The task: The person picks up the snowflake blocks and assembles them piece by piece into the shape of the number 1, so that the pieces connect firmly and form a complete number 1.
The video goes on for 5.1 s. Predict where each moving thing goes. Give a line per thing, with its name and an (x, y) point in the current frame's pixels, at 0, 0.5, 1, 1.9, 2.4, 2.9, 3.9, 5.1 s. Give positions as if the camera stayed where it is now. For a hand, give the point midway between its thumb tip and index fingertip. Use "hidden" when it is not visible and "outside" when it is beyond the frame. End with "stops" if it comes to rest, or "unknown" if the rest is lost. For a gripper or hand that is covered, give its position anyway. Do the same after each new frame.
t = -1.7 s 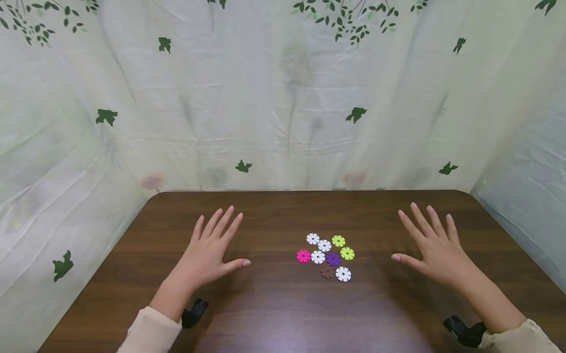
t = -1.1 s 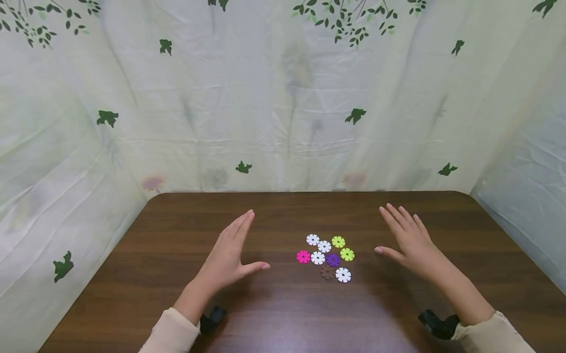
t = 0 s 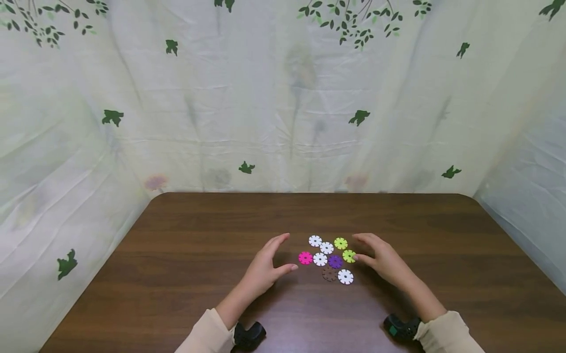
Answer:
pink snowflake block: (305, 258) (305, 258) (306, 258) (303, 250) (304, 245) (308, 244) (313, 240) (312, 242)
lime green snowflake block: (349, 256) (349, 256) (349, 255) (350, 253) (345, 243) (330, 236) (326, 236) (324, 238)
left hand: (285, 249) (292, 257) (298, 255) (298, 250) (299, 245) (303, 244) stops
right hand: (344, 246) (341, 252) (340, 254) (342, 251) (338, 243) (325, 235) (321, 238) (319, 240)

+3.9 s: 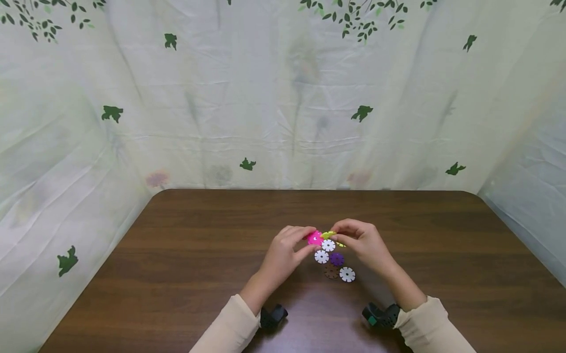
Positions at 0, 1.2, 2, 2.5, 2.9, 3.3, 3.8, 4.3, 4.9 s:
pink snowflake block: (315, 238) (313, 240) (312, 239) (312, 240) (312, 240) (311, 239) (312, 236) (308, 243) (303, 243)
lime green snowflake block: (327, 234) (326, 236) (327, 236) (325, 237) (324, 237) (324, 236) (325, 235) (320, 239) (316, 240)

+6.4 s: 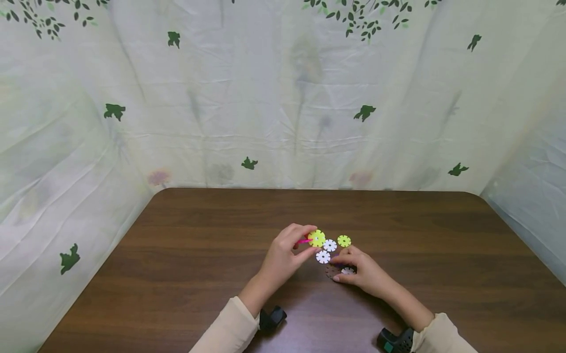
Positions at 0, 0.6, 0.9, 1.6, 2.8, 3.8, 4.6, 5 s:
pink snowflake block: (303, 241) (303, 241) (304, 241) (303, 241) (307, 245) (303, 249) (299, 252) (298, 251)
lime green snowflake block: (317, 238) (317, 238) (316, 238) (316, 238) (317, 243) (314, 247) (310, 247) (308, 246)
brown snowflake block: (333, 272) (335, 261) (334, 251) (331, 235) (326, 242) (324, 242) (321, 244) (319, 243)
right hand: (323, 270) (323, 262) (326, 250) (327, 235) (324, 243) (322, 240) (321, 241) (329, 243)

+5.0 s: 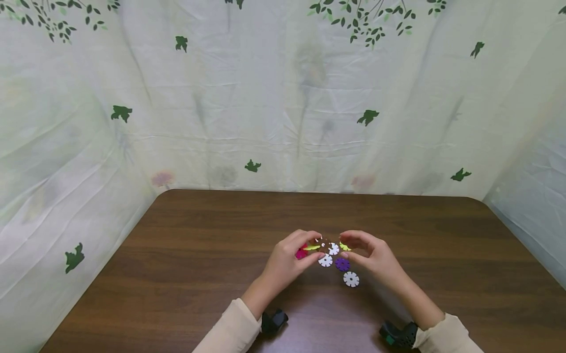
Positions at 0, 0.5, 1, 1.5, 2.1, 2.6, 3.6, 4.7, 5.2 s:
purple snowflake block: (342, 264) (342, 264) (343, 264) (342, 265) (343, 251) (339, 238) (336, 242) (331, 244) (330, 247)
right hand: (333, 245) (335, 255) (332, 259) (332, 263) (334, 251) (331, 239) (329, 244) stops

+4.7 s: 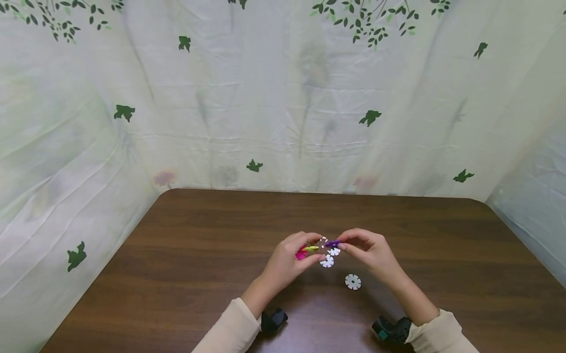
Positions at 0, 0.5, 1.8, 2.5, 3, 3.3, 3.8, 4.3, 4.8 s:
brown snowflake block: (323, 246) (320, 248) (314, 251) stops
white snowflake block: (353, 281) (353, 281) (353, 281) (353, 281) (354, 280) (353, 277) (348, 252) (340, 239) (339, 240)
right hand: (331, 245) (329, 244) (339, 247) (343, 271) (343, 279) (343, 273) (342, 251) (335, 240) (334, 242)

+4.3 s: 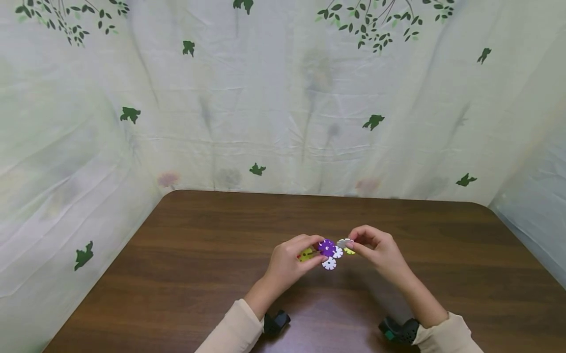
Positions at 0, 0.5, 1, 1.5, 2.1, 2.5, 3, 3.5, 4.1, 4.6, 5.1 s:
purple snowflake block: (327, 248) (328, 249) (330, 252) (330, 255) (328, 253) (324, 257) (318, 257) (316, 254) stops
white snowflake block: (346, 243) (345, 244) (344, 248) (343, 250) (341, 250) (336, 253) (332, 253) (328, 250) stops
right hand: (340, 244) (339, 245) (339, 249) (338, 251) (335, 249) (330, 252) (332, 246) (348, 239) (343, 247) (346, 246) (347, 240)

